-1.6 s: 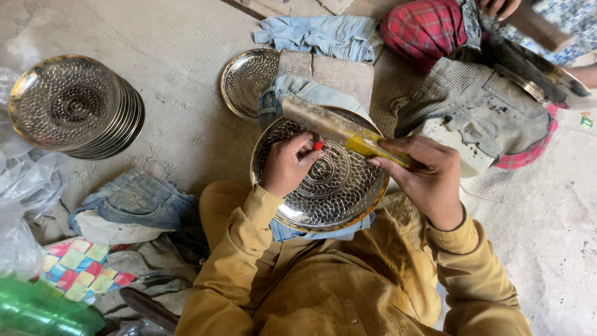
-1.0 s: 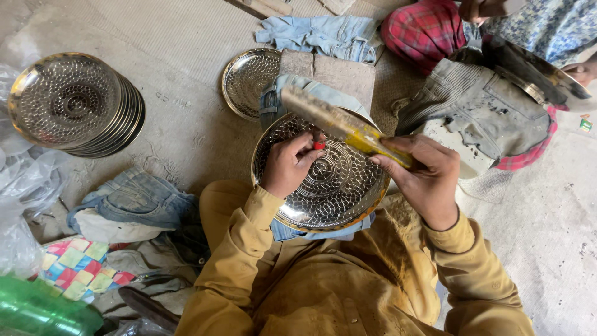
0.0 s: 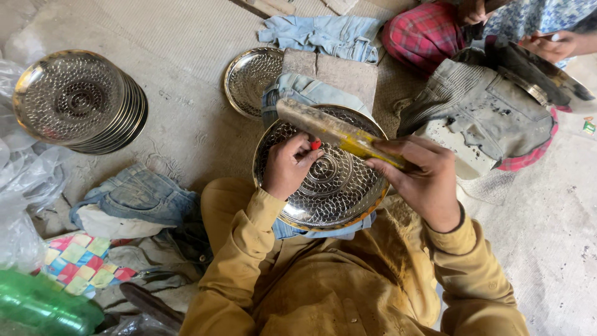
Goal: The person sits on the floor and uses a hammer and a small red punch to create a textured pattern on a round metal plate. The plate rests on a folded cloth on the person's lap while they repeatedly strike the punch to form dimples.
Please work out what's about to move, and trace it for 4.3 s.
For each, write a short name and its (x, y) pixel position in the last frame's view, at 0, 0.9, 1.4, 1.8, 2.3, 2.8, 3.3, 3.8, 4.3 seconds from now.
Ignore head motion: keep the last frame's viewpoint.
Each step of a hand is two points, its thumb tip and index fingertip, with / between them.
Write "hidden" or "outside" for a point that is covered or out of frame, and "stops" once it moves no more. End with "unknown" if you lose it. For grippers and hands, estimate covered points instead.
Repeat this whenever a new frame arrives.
wooden mallet stick with yellow tape: (342, 135) (431, 166) (404, 163) (390, 153) (390, 146) (380, 148) (388, 139) (378, 142) (378, 140)
small red punch: (315, 144) (264, 126) (329, 145) (338, 145) stops
left hand: (321, 152)/(315, 143) (263, 124)/(265, 118) (330, 151)/(332, 137) (336, 154)/(348, 130) (338, 153)/(347, 135) (337, 154)/(344, 136) (338, 154)/(343, 137) (337, 152)/(339, 138) (334, 151)/(336, 140)
right hand: (370, 166)/(381, 146) (373, 181)/(388, 182) (376, 199)/(391, 191) (395, 193)/(407, 174) (397, 187)/(413, 163) (393, 185)/(410, 162) (396, 180)/(413, 156) (394, 178)/(409, 155) (395, 175)/(412, 152)

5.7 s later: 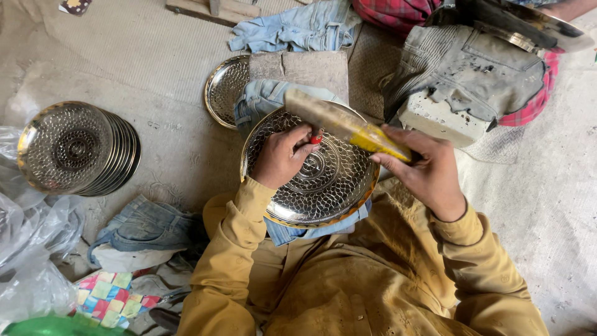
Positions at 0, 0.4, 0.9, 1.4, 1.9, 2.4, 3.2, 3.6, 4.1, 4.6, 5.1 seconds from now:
wooden mallet stick with yellow tape: (349, 127) (348, 126) (350, 116) (349, 110) (345, 113) (340, 124) (352, 121) (340, 118) (334, 119) (333, 118) (326, 121)
small red punch: (315, 139) (313, 139) (314, 138) (313, 139) (313, 138) (311, 139) (287, 136) (308, 138) stops
left hand: (316, 146)/(317, 129) (315, 147)/(315, 130) (315, 145)/(314, 131) (314, 146)/(312, 132) (314, 147)/(312, 133) (313, 146)/(310, 133) (300, 140)/(291, 130) (312, 145)/(307, 132) (313, 145)/(308, 131) (313, 145)/(308, 134) (312, 147)/(306, 136)
right hand: (377, 156)/(390, 128) (374, 155)/(387, 128) (374, 151)/(391, 125) (372, 152)/(387, 124) (372, 150)/(388, 123) (370, 152)/(383, 129) (381, 157)/(392, 128) (376, 153)/(383, 124) (371, 144)/(379, 122) (367, 145)/(373, 125) (362, 144)/(370, 123)

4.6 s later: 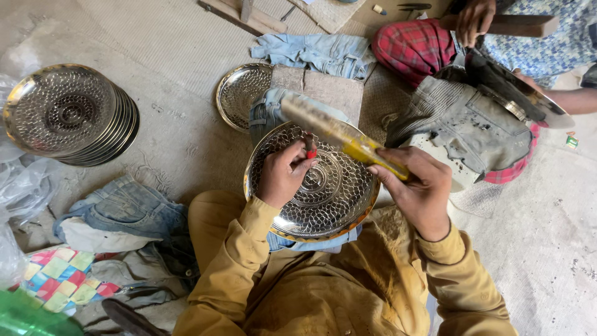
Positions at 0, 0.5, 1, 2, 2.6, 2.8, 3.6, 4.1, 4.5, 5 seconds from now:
wooden mallet stick with yellow tape: (344, 138) (338, 140) (336, 138) (331, 143) (320, 132) (325, 134) (323, 140) (316, 136) (318, 141) (306, 144)
small red punch: (311, 154) (311, 155) (309, 155) (308, 156) (302, 157) (304, 158) (303, 157) (301, 158) (300, 158) (295, 161)
left hand: (315, 160)/(313, 149) (313, 162)/(310, 150) (313, 162)/(311, 149) (312, 162)/(308, 155) (306, 164)/(302, 159) (307, 164)/(304, 156) (308, 164)/(303, 158) (306, 164)/(302, 158) (306, 165)/(301, 158) (303, 165)/(298, 163)
right hand: (371, 170)/(380, 152) (367, 168)/(378, 150) (364, 169)/(374, 151) (361, 171)/(370, 154) (356, 170)/(367, 154) (356, 170)/(364, 153) (351, 171)/(361, 153) (349, 174)/(356, 153) (346, 173)/(355, 153) (341, 178)/(351, 158)

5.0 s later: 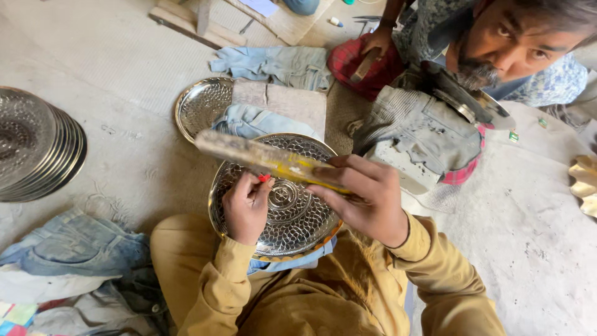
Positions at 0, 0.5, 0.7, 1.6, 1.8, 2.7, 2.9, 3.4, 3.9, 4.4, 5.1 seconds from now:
wooden mallet stick with yellow tape: (272, 162) (282, 152) (302, 126) (398, 188) (379, 166) (339, 165) (346, 161) (353, 157) (337, 160) (342, 152) (351, 143)
small red punch: (264, 177) (233, 191) (194, 231) (275, 160) (293, 168) (302, 170) (302, 170) (300, 169) stops
left hand: (272, 180)/(266, 179) (249, 194)/(235, 188) (209, 231)/(199, 225) (276, 163)/(279, 153) (297, 175)/(297, 158) (302, 180)/(310, 159) (302, 178)/(309, 160) (300, 177)/(306, 160) (301, 176)/(304, 159) (299, 174)/(302, 159) (299, 174)/(300, 162)
right hand: (311, 194)/(319, 173) (324, 191)/(341, 163) (329, 166)/(342, 144) (354, 204)/(361, 203) (353, 203)/(358, 196) (358, 192)/(366, 190) (357, 189)/(365, 188) (360, 188)/(361, 183) (357, 185)/(364, 181) (362, 178)/(367, 174) (360, 176)/(363, 169)

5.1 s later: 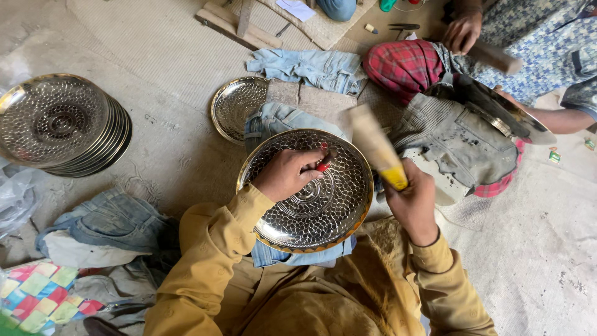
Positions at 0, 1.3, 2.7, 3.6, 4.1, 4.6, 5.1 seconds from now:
wooden mallet stick with yellow tape: (379, 147) (358, 148) (390, 186) (367, 166) (366, 161) (360, 163) (353, 167)
small red punch: (322, 166) (319, 165) (302, 171) (318, 169) stops
left hand: (324, 174)/(326, 163) (320, 173)/(322, 158) (307, 177)/(305, 162) (318, 177)/(325, 155) (318, 177)/(322, 158) (317, 177)/(323, 161) (315, 176)/(318, 163)
right hand: (385, 182)/(388, 175) (384, 177)/(388, 167) (375, 222)/(392, 207) (381, 201)/(396, 178) (379, 202)/(395, 179) (378, 201)/(393, 178) (372, 203)/(387, 179)

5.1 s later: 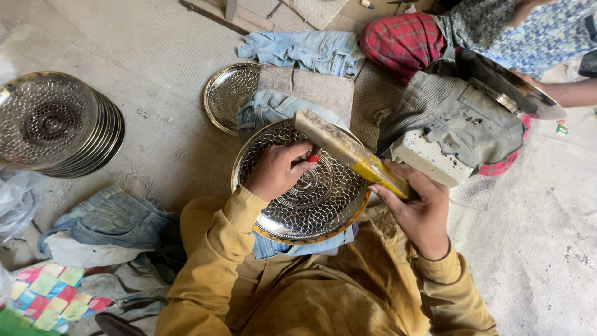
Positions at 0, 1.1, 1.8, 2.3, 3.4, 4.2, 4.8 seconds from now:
wooden mallet stick with yellow tape: (352, 154) (357, 144) (340, 136) (332, 144) (319, 145) (315, 143) (304, 137)
small red punch: (312, 158) (305, 152) (305, 154) (304, 153) (294, 155) stops
left hand: (314, 165)/(316, 151) (308, 160)/(304, 145) (309, 161)/(306, 147) (309, 160)/(304, 149) (300, 161)/(294, 153) stops
right hand: (373, 190)/(387, 164) (381, 183)/(392, 162) (367, 176)/(378, 155) (359, 175)/(368, 155) (347, 174)/(356, 154) (343, 175)/(351, 154) (340, 176)/(346, 156)

